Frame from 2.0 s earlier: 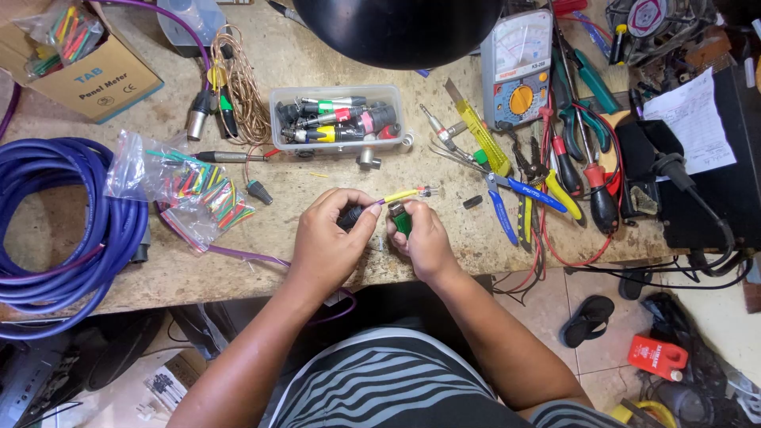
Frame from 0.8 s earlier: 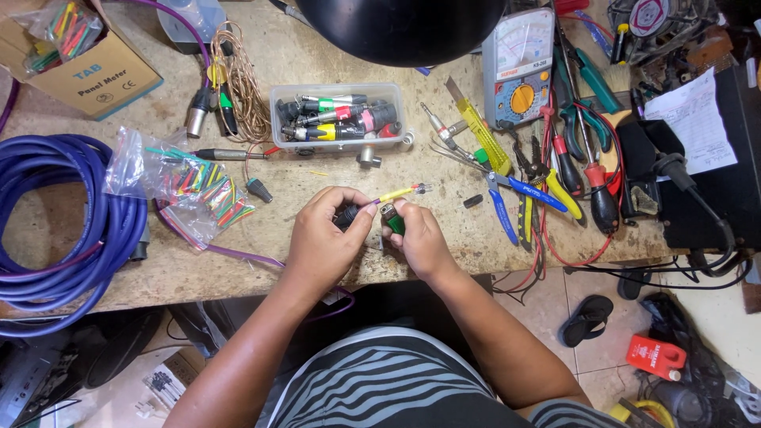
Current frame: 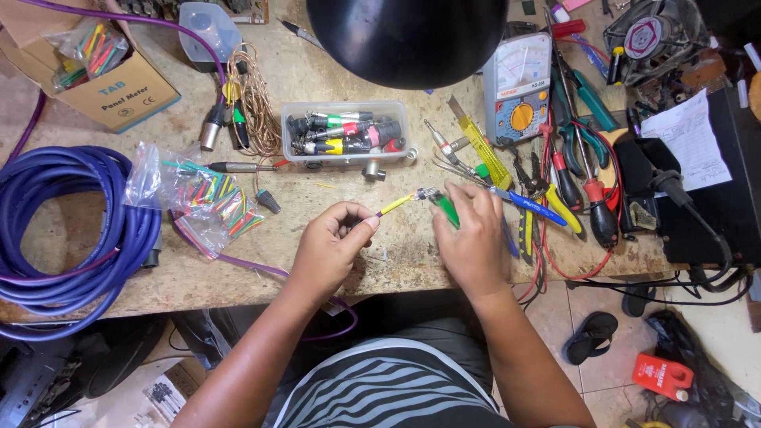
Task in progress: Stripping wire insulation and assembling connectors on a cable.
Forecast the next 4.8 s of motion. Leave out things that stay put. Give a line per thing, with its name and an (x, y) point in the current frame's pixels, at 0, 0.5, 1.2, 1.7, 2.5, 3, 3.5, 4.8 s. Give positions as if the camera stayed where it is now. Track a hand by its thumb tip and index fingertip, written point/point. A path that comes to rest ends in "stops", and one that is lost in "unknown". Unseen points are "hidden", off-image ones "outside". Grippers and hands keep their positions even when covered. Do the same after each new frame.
thin purple cable: (266, 269) (266, 271) (258, 272) (258, 273) (257, 270) (249, 269) (252, 270) (307, 299)
small black strain-relief insert: hidden (424, 195) hidden hidden (410, 200) hidden hidden (315, 175)
black ribbed connector boot: hidden hidden (345, 250) (341, 246) hidden hidden hidden (302, 240)
left hand: (372, 225)/(373, 220) (378, 235)/(378, 230) (346, 222)/(348, 224) (343, 221)/(346, 215) (356, 206)/(365, 199) (358, 207)/(361, 195) (359, 208)/(363, 198) (297, 205)/(294, 189)
right hand: (436, 209)/(447, 182) (428, 197)/(421, 182) (370, 228)/(358, 221) (379, 189)/(390, 172) (414, 207)/(405, 193) (404, 204)/(400, 189) (391, 230)/(386, 218) (364, 200)/(361, 190)

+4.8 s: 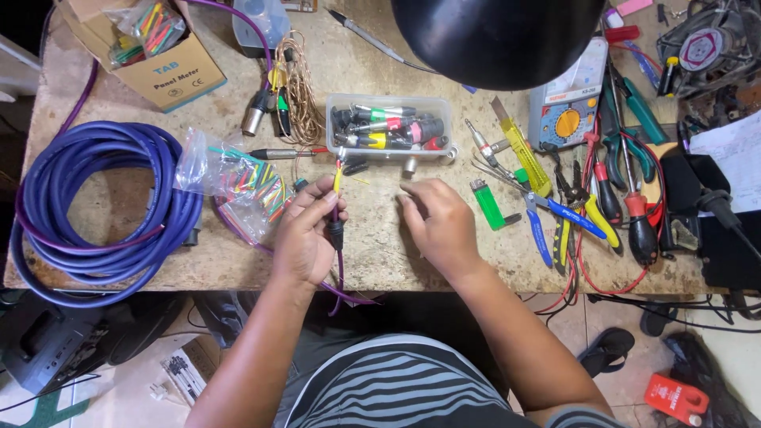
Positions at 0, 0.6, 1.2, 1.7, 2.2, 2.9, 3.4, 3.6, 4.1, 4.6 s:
thin purple cable: (338, 291) (335, 291) (352, 296) (356, 294) (362, 297) (355, 299) (344, 298) stops
small black strain-relief insert: (354, 169) (373, 182) (393, 195) (408, 200) (405, 195) (397, 185) (378, 211) (379, 212) (373, 214) (370, 217)
black ribbed connector boot: (337, 233) (343, 228) (375, 235) (380, 232) (391, 237) (383, 237) (388, 260) (389, 263) hidden hidden
left hand: (334, 198)/(332, 182) (336, 192)/(336, 169) (383, 198)/(381, 181) (389, 196)/(386, 181) (395, 202)/(398, 185) (389, 201)/(388, 193) (356, 196)/(363, 190) (357, 200)/(366, 193) (352, 203)/(360, 202) (353, 206)/(359, 205)
right hand: (403, 198)/(400, 187) (373, 190)/(370, 185) (402, 188)/(398, 177) (414, 194)/(411, 179) (412, 187)/(408, 177) (396, 195)/(399, 185) (370, 224)/(375, 197) (378, 221)/(377, 202) (371, 222)/(374, 203) (372, 223)/(373, 207)

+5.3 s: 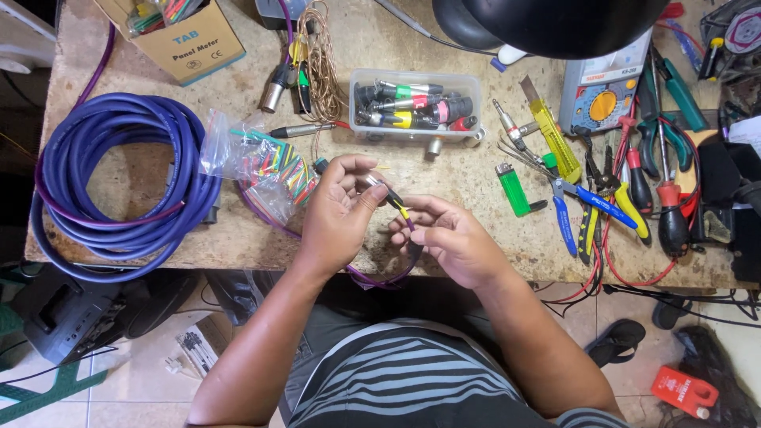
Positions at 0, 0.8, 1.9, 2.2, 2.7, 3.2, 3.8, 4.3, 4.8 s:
thin purple cable: (371, 282) (389, 276) (398, 288) (397, 286) (391, 283) (396, 283) (403, 288) (415, 283) (403, 281)
small black strain-relief insert: (394, 200) (388, 207) (426, 213) (442, 203) (460, 197) (482, 218) (497, 258) (465, 213) (421, 229)
silver XLR connector shell: (479, 133) (479, 133) (479, 133) (479, 133) (479, 133) (479, 133) (438, 170) (398, 204) (395, 223)
black ribbed connector boot: (414, 250) hidden hidden hidden (475, 244) (482, 254) hidden hidden hidden
left hand: (380, 183)/(370, 162) (394, 209)/(398, 198) (425, 222)/(419, 185) (327, 178)/(322, 161) (253, 206)/(247, 205) (431, 179)/(436, 165) (504, 147)/(500, 155) (405, 211)/(402, 186) (405, 234)/(395, 207)
right hand: (414, 237)/(399, 203) (411, 215)/(408, 203) (437, 220)/(434, 206) (446, 212)/(443, 197) (465, 206)/(461, 196) (486, 230)/(482, 217) (498, 268)/(498, 253) (472, 226)/(475, 214) (430, 235)/(427, 229)

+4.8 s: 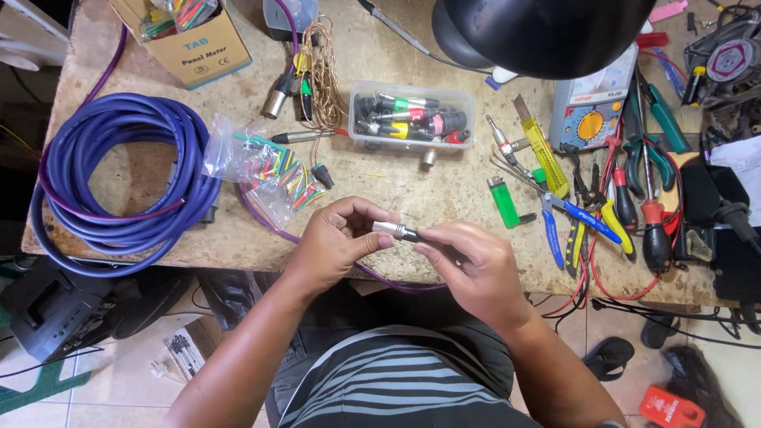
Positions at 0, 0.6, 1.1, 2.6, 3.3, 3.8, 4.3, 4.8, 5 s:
thin purple cable: (392, 284) (392, 285) (388, 283) (393, 284) (385, 284) (374, 268) (372, 262) (363, 263) (363, 265)
small black strain-relief insert: (411, 235) (411, 235) (410, 233) (415, 233) (399, 229) (361, 222) (355, 220) (349, 222) (348, 227)
silver XLR connector shell: (388, 229) (396, 224) (395, 222) (402, 222) (380, 217) (339, 214) (332, 214) (325, 215) (325, 214)
black ribbed connector boot: hidden hidden hidden hidden (422, 258) (407, 240) (393, 232) (381, 228) (376, 240)
left hand: (396, 240)/(388, 214) (394, 227)/(390, 203) (395, 225)/(386, 202) (400, 222)/(393, 206) (381, 215)/(378, 200) (340, 214)/(331, 199) (332, 213)/(324, 198) (325, 216)/(317, 200) (326, 217)/(317, 198)
right hand: (419, 241)/(417, 235) (415, 242)/(415, 233) (412, 241)/(415, 232) (412, 238)/(415, 232) (392, 275)/(413, 212) (400, 248)/(399, 225) (398, 242)/(397, 225) (388, 237)/(386, 223) (380, 251)/(382, 232)

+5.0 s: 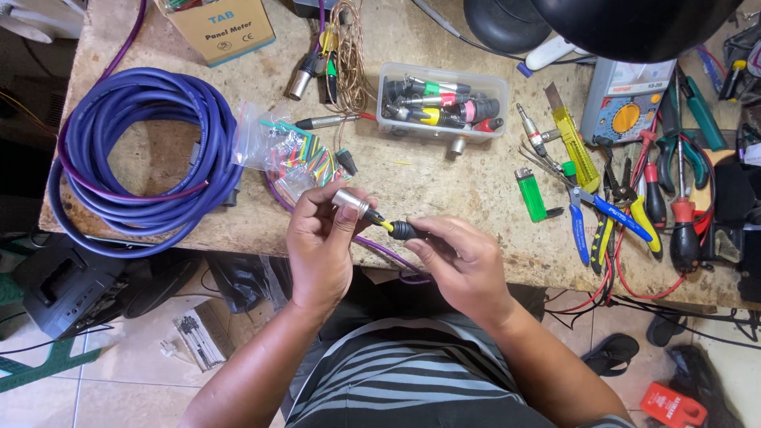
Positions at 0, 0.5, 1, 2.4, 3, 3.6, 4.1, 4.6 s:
thin purple cable: (390, 256) (389, 257) (384, 258) (387, 268) (387, 269) (385, 279) (383, 285) (369, 295)
silver XLR connector shell: (351, 202) (359, 210) (360, 212) (386, 222) (377, 225) (386, 231) (378, 231) (368, 244)
black ribbed connector boot: (405, 231) (399, 227) (392, 228) (408, 233) (400, 236) (409, 245) (398, 245) (385, 263)
left hand: (353, 205)/(343, 185) (363, 214)/(348, 189) (364, 215)/(350, 191) (388, 226)/(379, 205) (380, 231)/(369, 207) (392, 238)/(378, 216) (383, 234)/(370, 215) (372, 247)/(365, 225)
right hand: (409, 242)/(412, 223) (408, 235)/(406, 220) (397, 238)/(402, 225) (421, 216)/(405, 255) (391, 247)/(395, 227) (392, 254)/(402, 231) (387, 254)/(397, 234) (387, 246)/(383, 282)

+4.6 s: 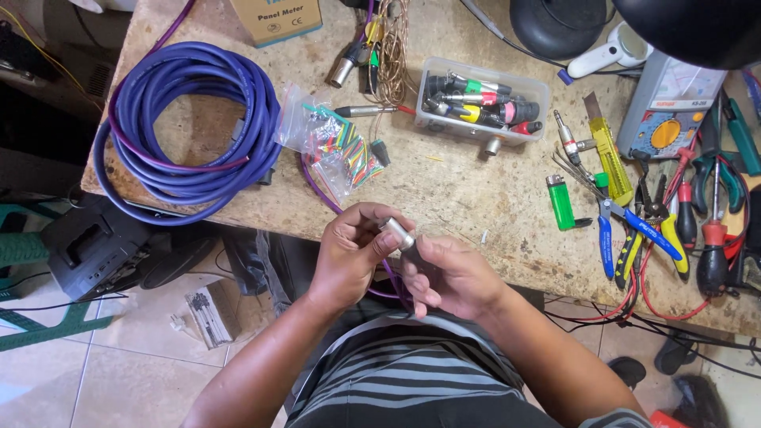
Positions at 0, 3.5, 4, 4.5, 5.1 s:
thin purple cable: (395, 283) (417, 177) (427, 246) (358, 422) (349, 323)
silver XLR connector shell: (398, 233) (296, 360) hidden hidden hidden
left hand: (403, 236)/(397, 215) (367, 240)/(378, 281) (314, 304)/(318, 312) (305, 273)/(328, 285) (30, 320)/(13, 319)
right hand: (417, 237)/(410, 272) outside (594, 363)/(559, 319) outside/(510, 413) (614, 366)/(620, 363)

